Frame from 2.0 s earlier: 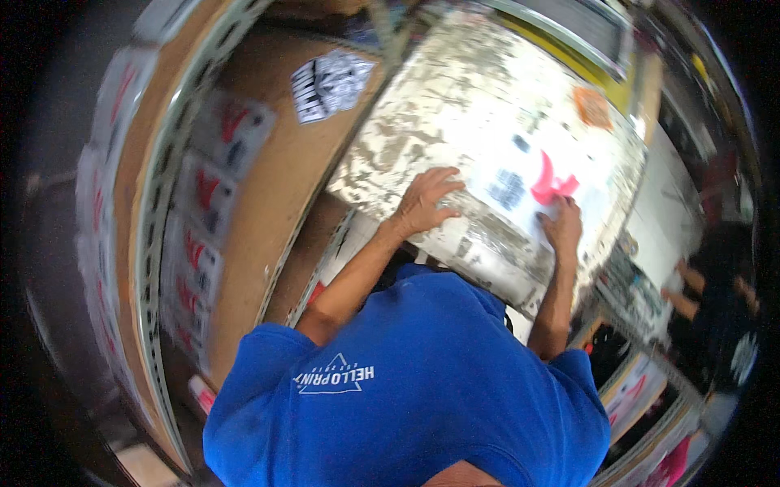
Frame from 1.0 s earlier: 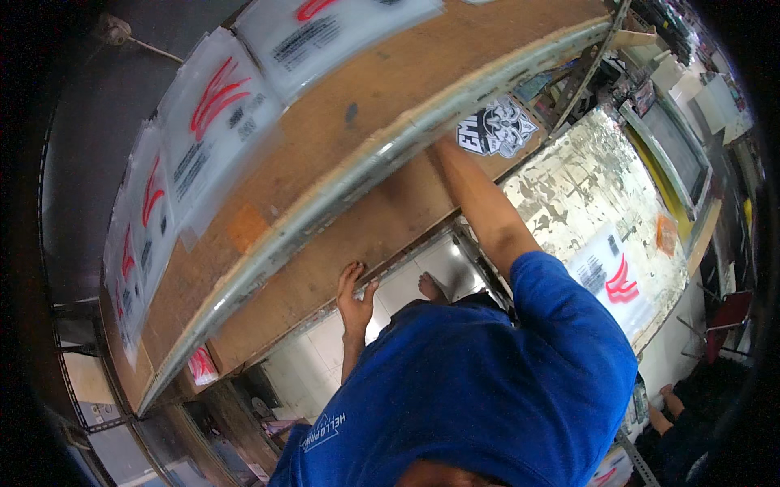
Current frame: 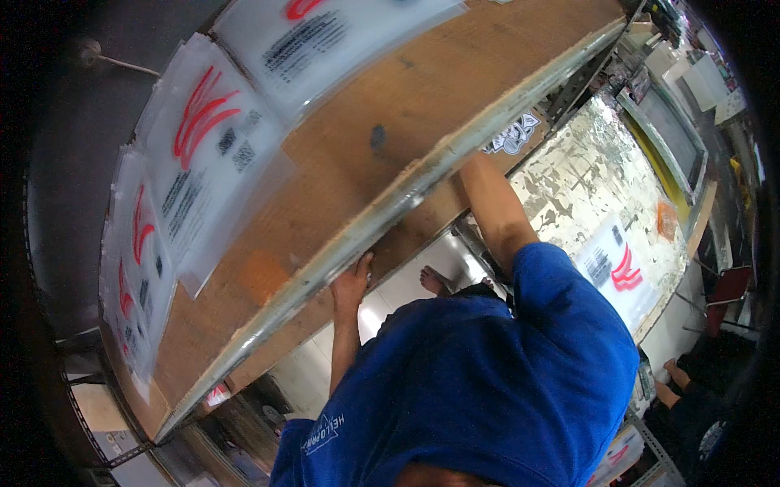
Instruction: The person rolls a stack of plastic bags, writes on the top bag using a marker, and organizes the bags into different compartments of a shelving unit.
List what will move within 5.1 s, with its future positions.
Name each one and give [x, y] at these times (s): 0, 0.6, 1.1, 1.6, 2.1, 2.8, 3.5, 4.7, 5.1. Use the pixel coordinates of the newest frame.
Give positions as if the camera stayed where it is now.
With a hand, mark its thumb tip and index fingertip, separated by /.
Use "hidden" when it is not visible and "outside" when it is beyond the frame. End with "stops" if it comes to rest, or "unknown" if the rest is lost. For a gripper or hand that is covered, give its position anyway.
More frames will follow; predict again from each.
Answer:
stack of clear plastic bags with red logo: hidden [483, 179] [542, 229] [566, 248] [554, 280] [588, 269] [615, 274] stops
left hand: [372, 259]/[352, 238] [448, 219]/[454, 200] [494, 206]/[480, 179] [504, 221]/[501, 208] [516, 230]/[523, 219] [541, 231]/[538, 223] [580, 239]/[579, 223] [567, 257]/[584, 234] [573, 259]/[591, 228]
right hand: [439, 133]/[448, 125] [492, 193]/[484, 183] [568, 244]/[549, 211] [570, 279]/[576, 267] [563, 307]/[581, 300] [590, 301]/[596, 298] [619, 299]/[623, 299] [601, 263]/[619, 254] [602, 263]/[620, 254]

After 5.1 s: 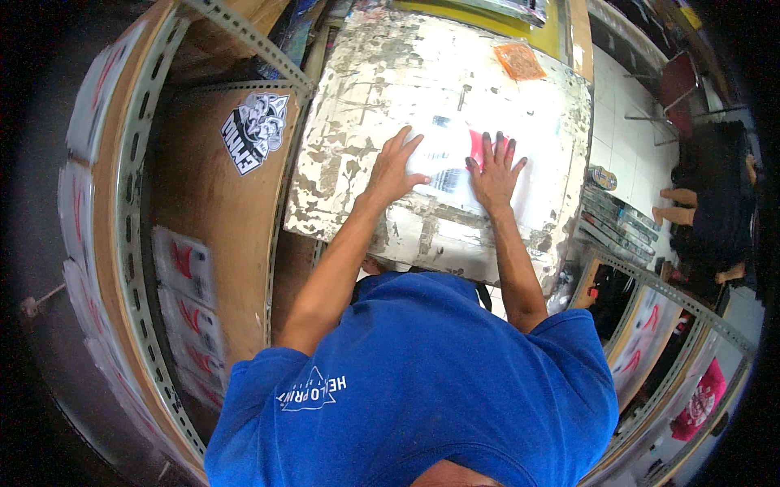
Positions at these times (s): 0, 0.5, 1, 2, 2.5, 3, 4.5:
stack of clear plastic bags with red logo: [184, 265] [184, 265] hidden hidden [221, 268] [304, 235] [394, 213]
left hand: [423, 181]/[420, 139] [294, 265]/[274, 248] [246, 323]/[229, 324] [259, 306]/[230, 309] [250, 275]/[237, 263] [280, 227]/[279, 208] [352, 185]/[349, 178]
right hand: [470, 159]/[489, 135] [485, 148]/[499, 127] [239, 222]/[237, 201] [216, 230]/[218, 217] [286, 221]/[280, 212] [399, 222]/[390, 191] [464, 209]/[476, 197]

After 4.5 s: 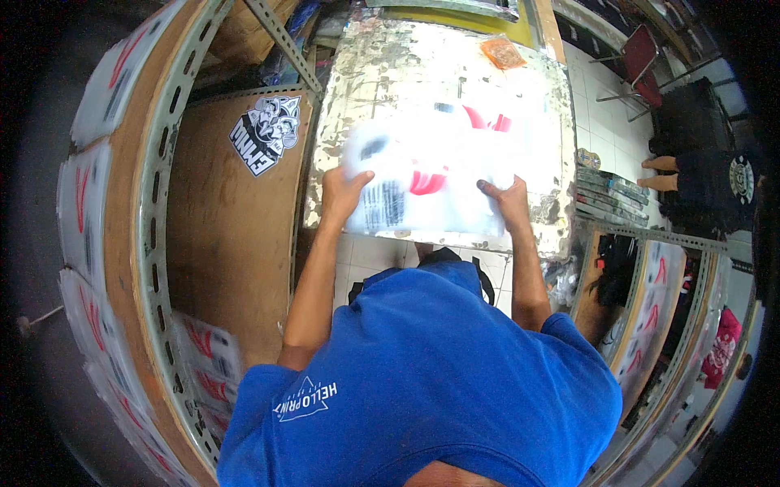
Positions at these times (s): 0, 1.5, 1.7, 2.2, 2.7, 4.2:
stack of clear plastic bags with red logo: [424, 183] [432, 55] [429, 54] [469, 87] [473, 138] [472, 137]
left hand: [370, 174]/[365, 169] [382, 77]/[373, 75] [380, 82]/[375, 82] [405, 108]/[401, 111] [412, 153]/[394, 138] [419, 189]/[421, 139]
right hand: [478, 183]/[486, 173] [468, 89]/[478, 76] [470, 89]/[475, 77] [509, 116]/[516, 106] [510, 155]/[521, 146] [458, 137]/[473, 114]

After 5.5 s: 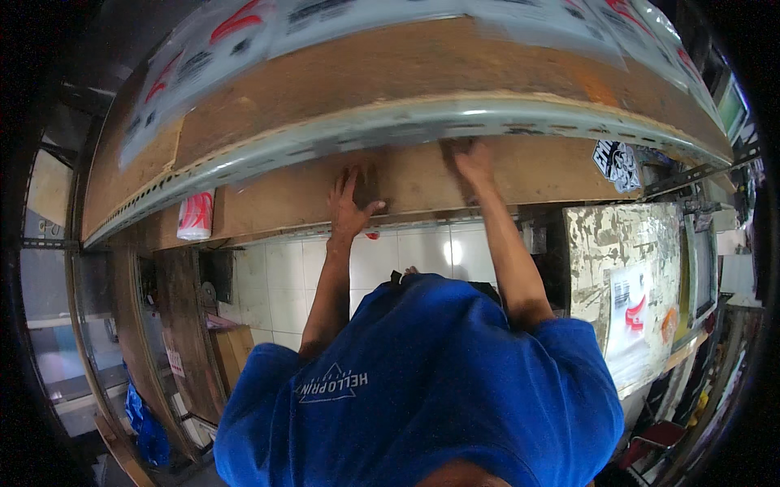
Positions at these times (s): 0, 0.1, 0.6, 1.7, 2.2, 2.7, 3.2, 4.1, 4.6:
stack of clear plastic bags with red logo: hidden hidden hidden [458, 167] [568, 234] [601, 295] [622, 302] [617, 301] [636, 314]
left hand: [384, 202]/[359, 169] [380, 208]/[357, 174] [385, 210]/[361, 176] [436, 190]/[448, 173] [546, 201]/[545, 190] [574, 246]/[573, 240] [590, 261]/[594, 249] [595, 257]/[593, 247] [621, 272]/[618, 264]
right hand: [452, 142]/[464, 127] [408, 119]/[414, 99] [418, 119]/[422, 103] [493, 202]/[494, 188] [593, 291]/[587, 250] [591, 325]/[598, 321] [584, 337]/[600, 342] [592, 339]/[600, 343] [626, 340]/[628, 347]

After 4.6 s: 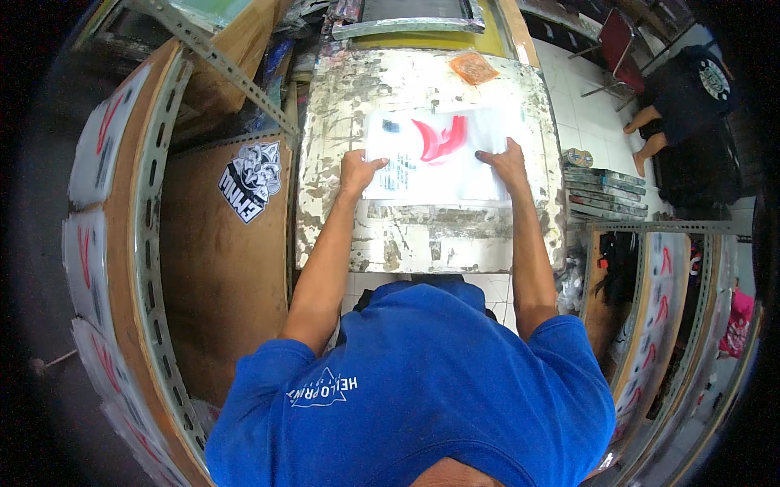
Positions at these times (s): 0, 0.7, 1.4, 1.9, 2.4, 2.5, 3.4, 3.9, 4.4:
stack of clear plastic bags with red logo: [207, 414] [207, 414] [207, 414] [207, 414] [207, 414] [207, 414] hidden hidden [297, 469]
left hand: [385, 162]/[378, 161] [392, 213]/[385, 170] [394, 214]/[387, 174] [400, 217]/[379, 171] [373, 362]/[341, 353] [372, 390]/[341, 386] [373, 483]/outside [323, 485]/outside [322, 465]/[316, 466]
right hand: [477, 155]/[490, 145] [474, 161]/[497, 151] [408, 172]/[416, 142] [413, 169]/[420, 138] [393, 210]/[391, 178] [373, 262]/[365, 236] [247, 394]/[236, 382] [260, 384]/[254, 374] [322, 451]/[316, 442]

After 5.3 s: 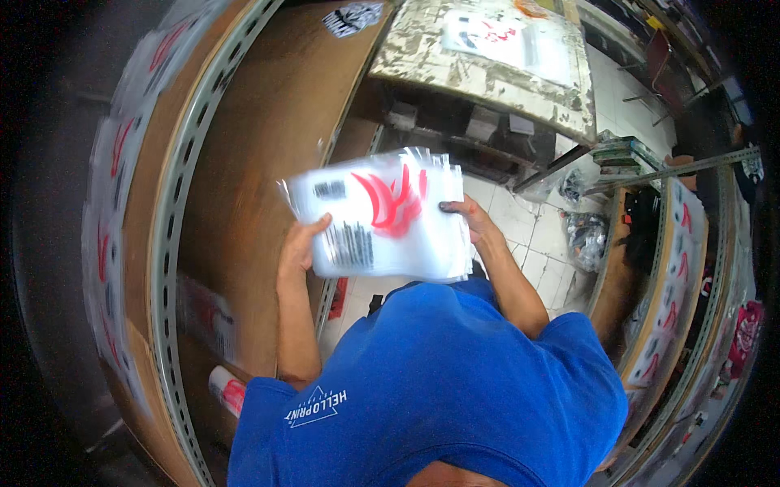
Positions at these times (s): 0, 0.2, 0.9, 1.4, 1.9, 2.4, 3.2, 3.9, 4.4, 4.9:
stack of clear plastic bags with red logo: [384, 217] [432, 207] [469, 65] [468, 46] [468, 57] [493, 35] [491, 34] [483, 39] stops
left hand: [332, 219]/[332, 209] [379, 207]/[381, 203] [424, 59]/[423, 62] [428, 56]/[424, 52] [425, 64]/[420, 62] [454, 40]/[450, 40] [455, 57]/[458, 41] [460, 75]/[466, 41] stops
right hand: [443, 206]/[429, 191] [475, 191]/[466, 181] [517, 82]/[521, 74] [508, 83]/[520, 77] [509, 95]/[512, 92] [526, 51]/[532, 50] [525, 49]/[541, 49] [471, 32]/[476, 25] [459, 43]/[463, 28] [486, 45]/[494, 33]

